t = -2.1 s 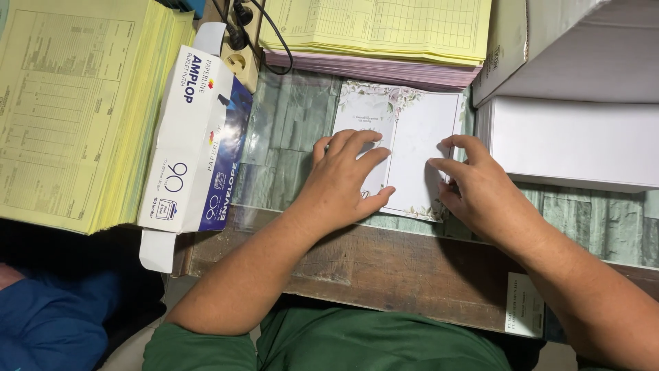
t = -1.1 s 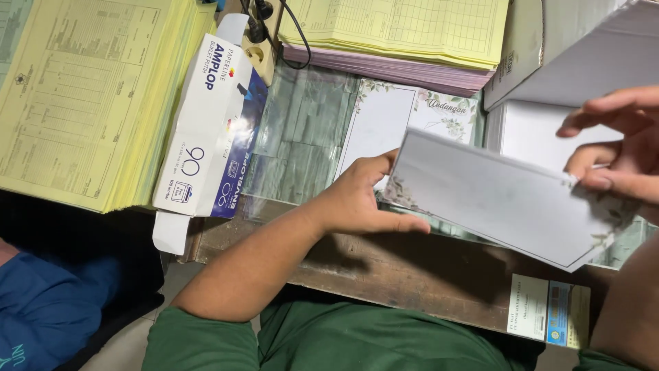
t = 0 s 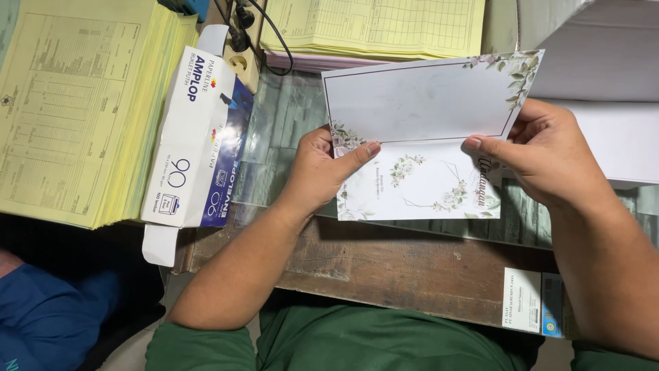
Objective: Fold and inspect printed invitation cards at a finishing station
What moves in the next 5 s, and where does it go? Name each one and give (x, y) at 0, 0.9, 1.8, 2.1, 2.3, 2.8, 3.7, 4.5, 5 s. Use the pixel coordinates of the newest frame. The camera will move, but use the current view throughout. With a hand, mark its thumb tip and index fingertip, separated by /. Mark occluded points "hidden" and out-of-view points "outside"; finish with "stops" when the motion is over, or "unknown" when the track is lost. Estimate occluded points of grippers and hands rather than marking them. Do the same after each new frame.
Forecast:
floral invitation card: (424, 139) (441, 226) (394, 140) (394, 145) (397, 146) (396, 147) (396, 147) hidden hidden
thin stack of floral invitation cards: (393, 125) (393, 125) hidden hidden hidden hidden hidden (394, 152) (392, 155)
left hand: (375, 148)/(371, 140) (391, 206)/(401, 139) (368, 162)/(352, 104) (370, 166)/(356, 107) (379, 175)/(367, 116) (379, 211)/(386, 166) (382, 209)/(387, 168) (382, 214)/(395, 173) (382, 226)/(395, 182)
right hand: (468, 143)/(474, 126) (467, 189)/(449, 184) (408, 227)/(393, 185) (406, 216)/(399, 176) (404, 199)/(404, 160) (409, 196)/(409, 161) (400, 155)/(403, 121) (389, 121)/(404, 96) (395, 115)/(404, 99)

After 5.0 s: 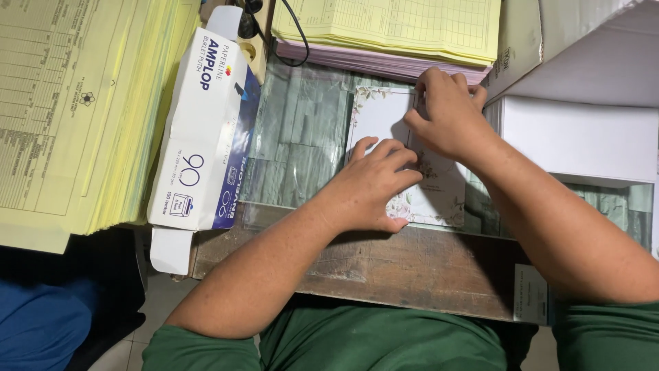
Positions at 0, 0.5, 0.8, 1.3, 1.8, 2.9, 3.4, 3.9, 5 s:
thin stack of floral invitation cards: (410, 155) (428, 145) (446, 127) (440, 116) (425, 115) (416, 145) (420, 143) (452, 123) (427, 127)
left hand: (402, 226)/(416, 182) (394, 137)/(362, 86) (388, 129)/(390, 109) (380, 127)/(375, 112) (366, 123)/(356, 103) (379, 142)/(371, 116) (361, 138)/(359, 88) (370, 123)/(355, 75) (366, 130)/(348, 80)
right hand: (413, 114)/(421, 98) (460, 106)/(469, 94) (527, 132)/(579, 71) (484, 142)/(502, 126) (475, 148)/(492, 112) (439, 175)/(445, 150) (466, 167)/(464, 144) (503, 131)/(568, 86) (470, 154)/(501, 97)

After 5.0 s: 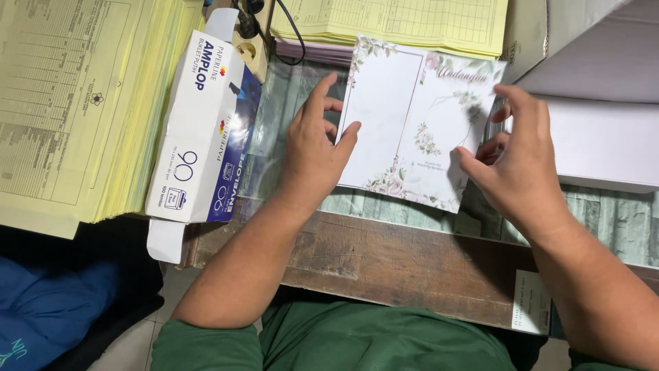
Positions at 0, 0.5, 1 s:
thin stack of floral invitation cards: (415, 124) (403, 143) (404, 143)
left hand: (354, 127)/(334, 76) (354, 138)/(344, 98) (356, 136)/(349, 107)
right hand: (461, 152)/(493, 93) (450, 164)/(448, 155) (442, 167)/(446, 156)

